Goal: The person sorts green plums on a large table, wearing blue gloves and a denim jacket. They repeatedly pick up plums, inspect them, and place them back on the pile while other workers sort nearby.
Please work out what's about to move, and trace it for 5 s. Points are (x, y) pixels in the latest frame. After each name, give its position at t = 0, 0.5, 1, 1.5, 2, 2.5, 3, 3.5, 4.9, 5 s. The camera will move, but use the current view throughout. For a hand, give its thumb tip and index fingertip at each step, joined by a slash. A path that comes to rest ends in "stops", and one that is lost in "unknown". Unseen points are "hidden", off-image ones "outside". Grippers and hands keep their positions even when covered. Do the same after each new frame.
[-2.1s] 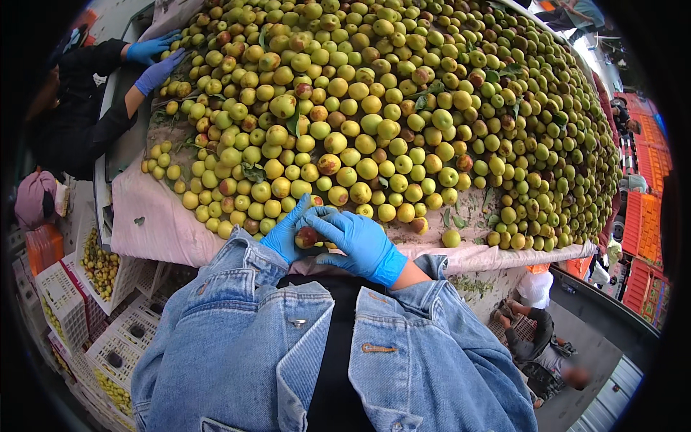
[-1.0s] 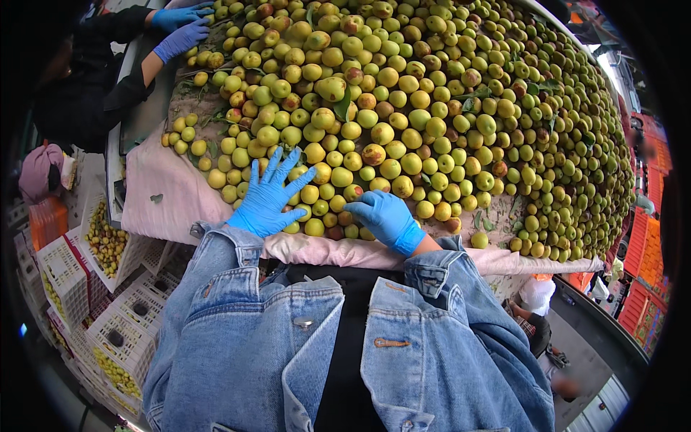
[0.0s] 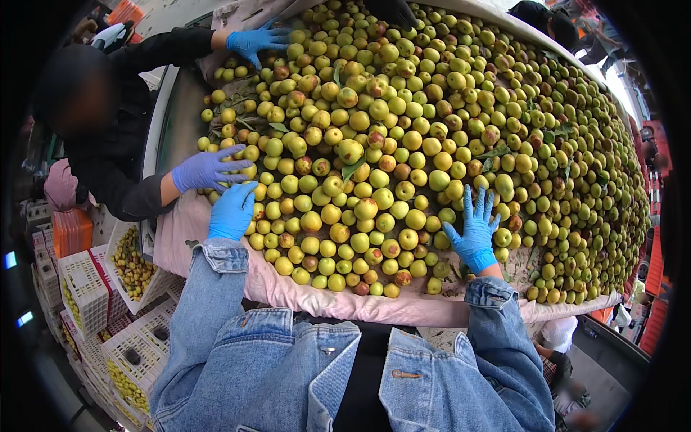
yellow-green plum: hidden hidden hidden hidden hidden hidden hidden hidden (305, 198) (272, 208)
left hand: (256, 197)/(258, 185) (333, 229)/(337, 201) (254, 169)/(253, 156) (316, 216)/(318, 185) (344, 219)/(343, 187) (332, 188)/(336, 162) (347, 79)/(339, 70) (127, 281)/(136, 277) (301, 193)/(303, 185) (273, 201)/(276, 192)
right hand: (443, 221)/(463, 186) (367, 188)/(361, 158) (373, 214)/(369, 184) (365, 237)/(366, 202) (409, 149)/(426, 121) (408, 159)/(419, 127) (362, 221)/(363, 187) (373, 216)/(368, 184) (441, 207)/(434, 194) (443, 207)/(436, 194)

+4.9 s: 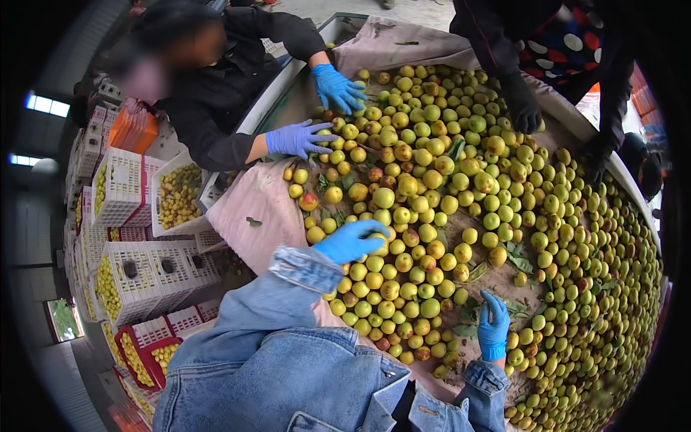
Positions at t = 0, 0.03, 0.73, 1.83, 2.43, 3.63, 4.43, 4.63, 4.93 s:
yellow-green plum: (377, 244) (343, 238) hidden hidden hidden hidden hidden hidden hidden
left hand: (376, 239)/(380, 231) (348, 233)/(353, 225) (426, 291)/(443, 270) (401, 260)/(419, 247) (423, 321)/(447, 307) (428, 355)/(448, 345) (299, 271)/(304, 277) (251, 319)/(250, 312) (390, 276)/(403, 259)
right hand: (483, 306)/(483, 293) (484, 307)/(485, 294) (418, 289)/(430, 258) (533, 343)/(555, 333) (474, 361)/(501, 339) (513, 349)/(531, 335) (531, 372)/(541, 362) (531, 362)/(549, 350) (524, 367)/(540, 352)

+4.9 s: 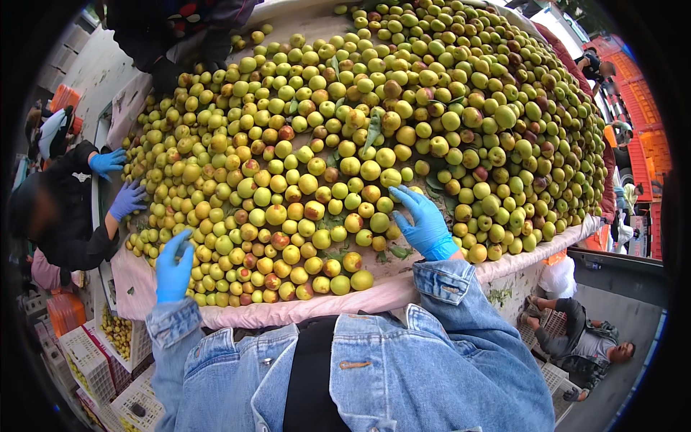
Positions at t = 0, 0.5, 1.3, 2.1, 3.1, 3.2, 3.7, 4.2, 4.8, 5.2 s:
left hand: (190, 249)/(187, 231) (319, 143)/(318, 132) (244, 245)/(266, 224) (227, 252)/(241, 233) (225, 243)/(227, 228) (238, 245)/(238, 222) (174, 250)/(168, 233) (282, 290)/(284, 272) (345, 207)/(354, 194) (340, 240)/(348, 217)
right hand: (396, 216)/(394, 188) (417, 238)/(427, 206) (334, 179)/(340, 142) (380, 264)/(389, 220) (407, 218)/(415, 185) (400, 206)/(420, 172) (404, 253)/(403, 225) (368, 283)/(367, 255) (404, 251)/(404, 235) (409, 252)/(409, 239)

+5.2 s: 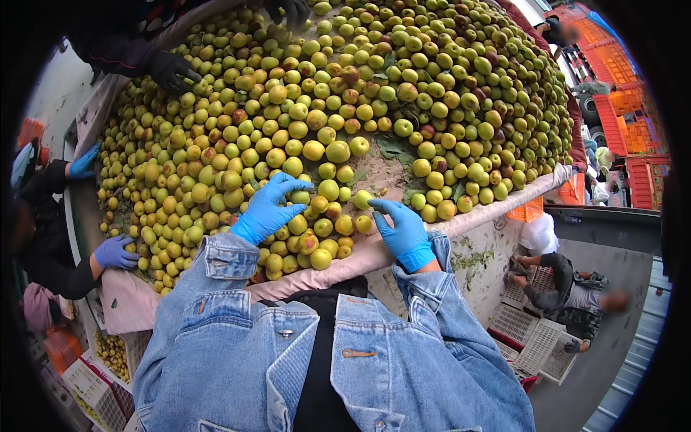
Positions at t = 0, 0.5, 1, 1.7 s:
green plum: (299, 197) (214, 264) (170, 280) (139, 278)
left hand: (306, 211)/(311, 186) (237, 280)/(219, 249) (189, 294)/(169, 265) (132, 269)/(134, 258)
right hand: (378, 216)/(376, 202) (381, 193)/(375, 186) (386, 192)/(381, 183) (373, 215)/(372, 201)

